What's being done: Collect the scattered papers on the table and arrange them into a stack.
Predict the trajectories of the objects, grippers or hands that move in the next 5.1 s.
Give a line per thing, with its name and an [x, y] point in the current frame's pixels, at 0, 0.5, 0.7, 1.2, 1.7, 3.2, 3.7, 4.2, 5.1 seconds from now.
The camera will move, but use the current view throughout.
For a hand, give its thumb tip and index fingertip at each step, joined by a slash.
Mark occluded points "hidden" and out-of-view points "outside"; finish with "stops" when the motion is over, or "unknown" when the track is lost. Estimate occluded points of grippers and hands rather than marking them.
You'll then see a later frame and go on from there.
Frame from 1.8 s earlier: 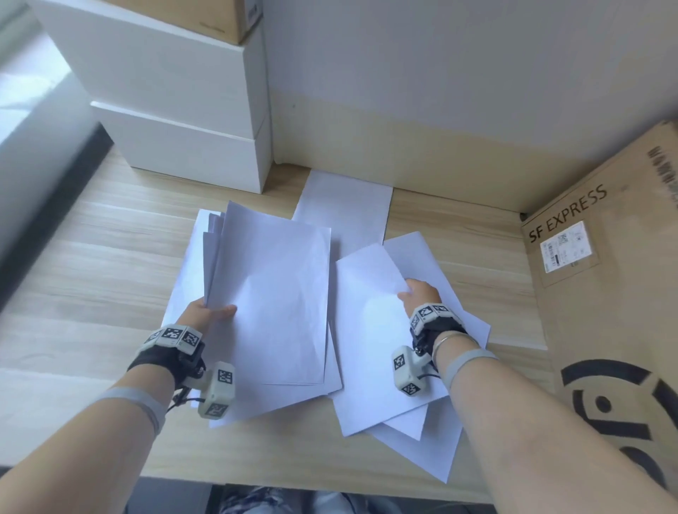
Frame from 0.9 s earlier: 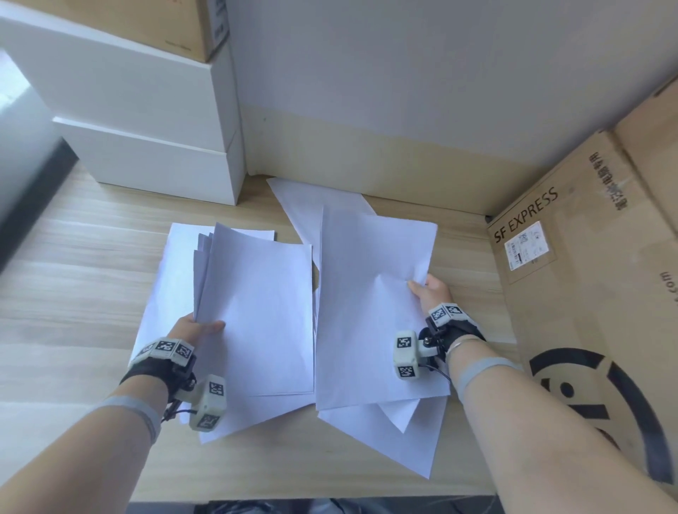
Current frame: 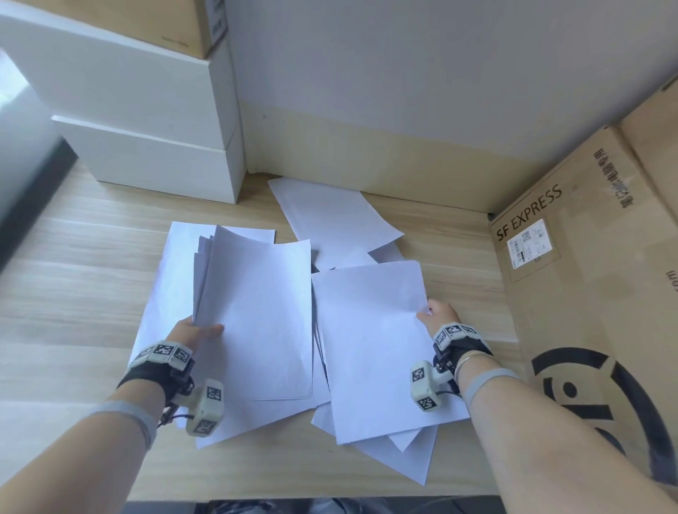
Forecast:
stack of white paper: [255, 323] [254, 322] [244, 326] [254, 327] [253, 302] [290, 327] [285, 329] [276, 326] [283, 322]
small bunch of white sheets: [376, 348] [394, 311] [345, 317] [262, 332] hidden hidden hidden hidden hidden
white paper sheet: [334, 219] [334, 219] [334, 219] [334, 219] [325, 203] [403, 311] [402, 315] [371, 269] [420, 248]
white paper sheet: [400, 450] [400, 450] [400, 450] [400, 450] [400, 450] [400, 450] [396, 409] [387, 360] [444, 334]
left hand: [221, 331]/[202, 330] [220, 332]/[195, 329] [221, 333]/[199, 330] [226, 319]/[201, 327] [216, 302]/[209, 301] [259, 319]/[252, 321] [252, 321]/[246, 320] [242, 321]/[235, 321] [252, 326]/[241, 323]
right hand: [423, 316]/[419, 315] [441, 301]/[439, 303] [394, 298]/[390, 291] [306, 308]/[309, 293] [370, 251]/[375, 252] [427, 364]/[429, 368] [429, 364]/[433, 356] [407, 305]/[407, 302] [467, 289]/[460, 277]

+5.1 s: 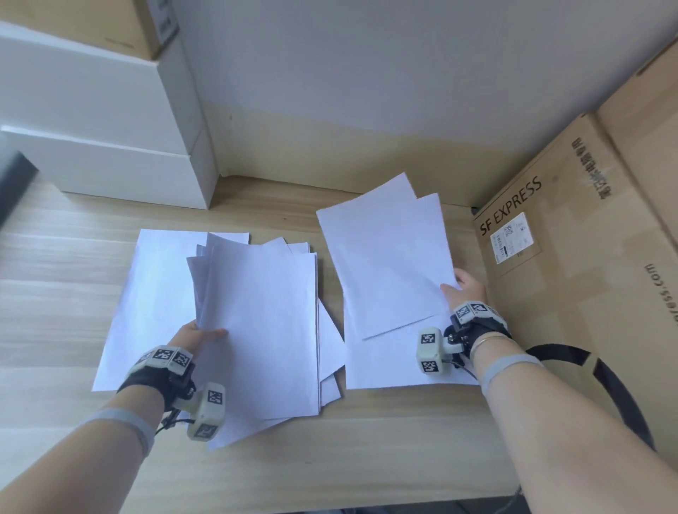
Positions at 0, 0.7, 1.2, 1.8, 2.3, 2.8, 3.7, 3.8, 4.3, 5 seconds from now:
stack of white paper: [260, 331] [272, 329] [247, 324] [137, 352] [182, 351] [224, 342] [250, 342] [248, 343] [264, 254] [266, 238]
white paper sheet: [383, 254] [266, 294] [242, 281] [124, 308] [169, 309] [220, 301] hidden hidden hidden hidden
white paper sheet: [400, 350] [286, 391] hidden hidden hidden hidden hidden hidden hidden hidden
white paper sheet: [154, 299] [154, 299] [154, 299] [227, 272] [289, 308] [327, 297] [255, 314] [247, 315] hidden hidden
left hand: [226, 336]/[216, 333] [228, 322]/[211, 328] [214, 328]/[212, 329] [91, 368]/[86, 368] [139, 361]/[132, 362] [187, 348]/[180, 347] [216, 331]/[207, 327] [222, 332]/[209, 327] [229, 281]/[224, 280] [224, 235]/[202, 208]
right hand: [447, 288]/[440, 276] [331, 310]/[333, 309] [314, 299]/[318, 294] [237, 314]/[224, 309] [322, 323]/[326, 318] [373, 306]/[374, 305] [305, 309]/[318, 301] [292, 312]/[310, 299] [324, 262]/[327, 249] [309, 243]/[320, 224]

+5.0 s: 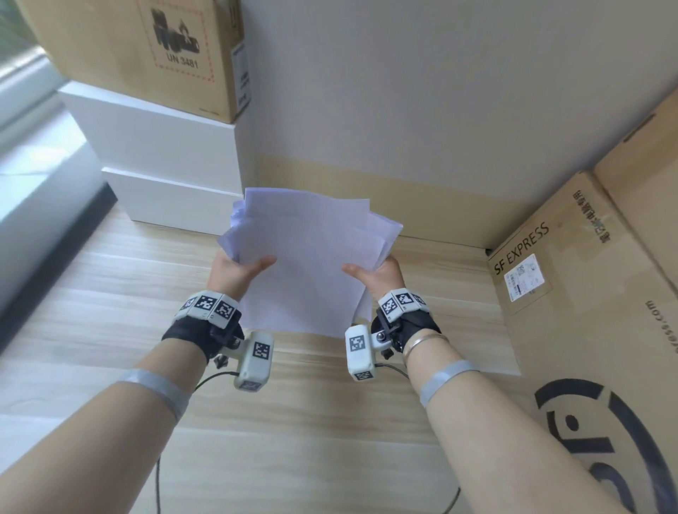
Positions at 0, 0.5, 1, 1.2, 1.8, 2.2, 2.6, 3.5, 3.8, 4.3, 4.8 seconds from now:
stack of white paper: [307, 263] [307, 249] [302, 248] [303, 251] [299, 249] [304, 254] [307, 257] [329, 247] [341, 247] [353, 257] [351, 264]
left hand: [276, 257]/[258, 235] [275, 234]/[258, 214] [239, 173]/[239, 183] [239, 187]/[236, 191] [273, 245]/[255, 231] [280, 244]/[265, 232] [279, 254]/[271, 241] [310, 227]/[299, 234] [263, 260]/[242, 234] [299, 263]/[296, 262] [309, 275]/[297, 263]
right hand: [343, 268]/[352, 254] [342, 256]/[348, 253] [336, 257]/[346, 249] [333, 256]/[343, 247] [339, 244]/[349, 242] [367, 189]/[359, 204] [385, 206]/[375, 203] [353, 220]/[354, 218] [401, 232]/[405, 226] [407, 284]/[413, 278] [389, 292]/[402, 287]

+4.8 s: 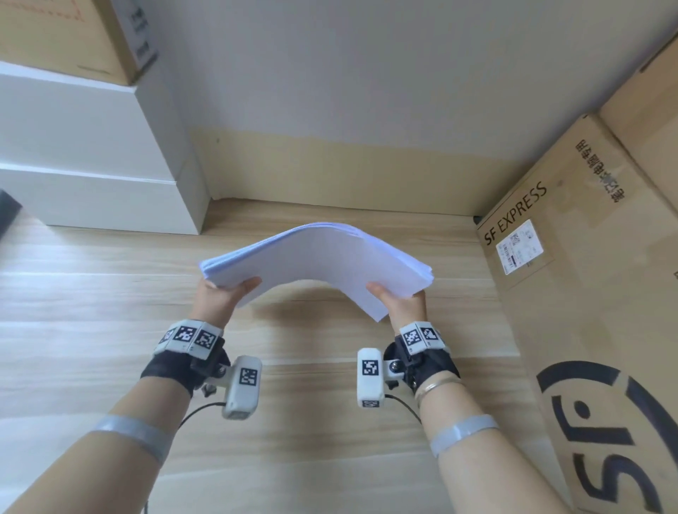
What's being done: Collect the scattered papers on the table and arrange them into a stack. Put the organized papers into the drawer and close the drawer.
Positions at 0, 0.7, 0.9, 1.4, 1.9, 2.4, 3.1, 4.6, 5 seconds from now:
stack of white paper: [316, 258] [316, 266] [317, 258] [315, 239] [320, 237] [305, 284] [273, 411] outside outside
left hand: [262, 279]/[249, 263] [244, 270]/[231, 243] [263, 243]/[244, 198] [268, 233]/[263, 247] [282, 263]/[273, 257] [279, 301]/[271, 293] [240, 411]/[237, 392] outside outside
right hand: [367, 285]/[381, 278] [381, 263]/[384, 267] [381, 237]/[389, 247] [385, 213]/[393, 191] [361, 252]/[370, 250] [339, 299]/[351, 294] [319, 372]/[337, 373] outside outside

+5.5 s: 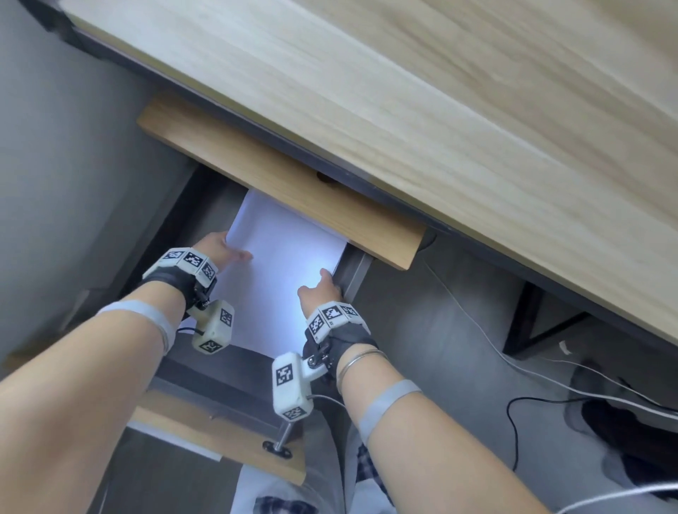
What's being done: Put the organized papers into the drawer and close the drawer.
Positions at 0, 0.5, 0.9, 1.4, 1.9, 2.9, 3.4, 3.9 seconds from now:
wood-fronted drawer: [222, 366] [222, 366] [222, 366] [222, 366] [201, 358] [247, 288] [276, 231] [298, 220]
left hand: [251, 255]/[244, 250] [251, 260]/[240, 240] [228, 252]/[237, 230] [203, 271]/[208, 255] [98, 413]/[85, 401] [198, 353]/[166, 315] [254, 274]/[232, 249] [286, 228]/[256, 206]
right hand: [306, 291]/[319, 270] [318, 285]/[322, 258] [322, 283]/[322, 262] [322, 284]/[309, 276] [319, 308]/[298, 303] [387, 302]/[370, 296] [410, 285]/[395, 280] [421, 283]/[413, 274]

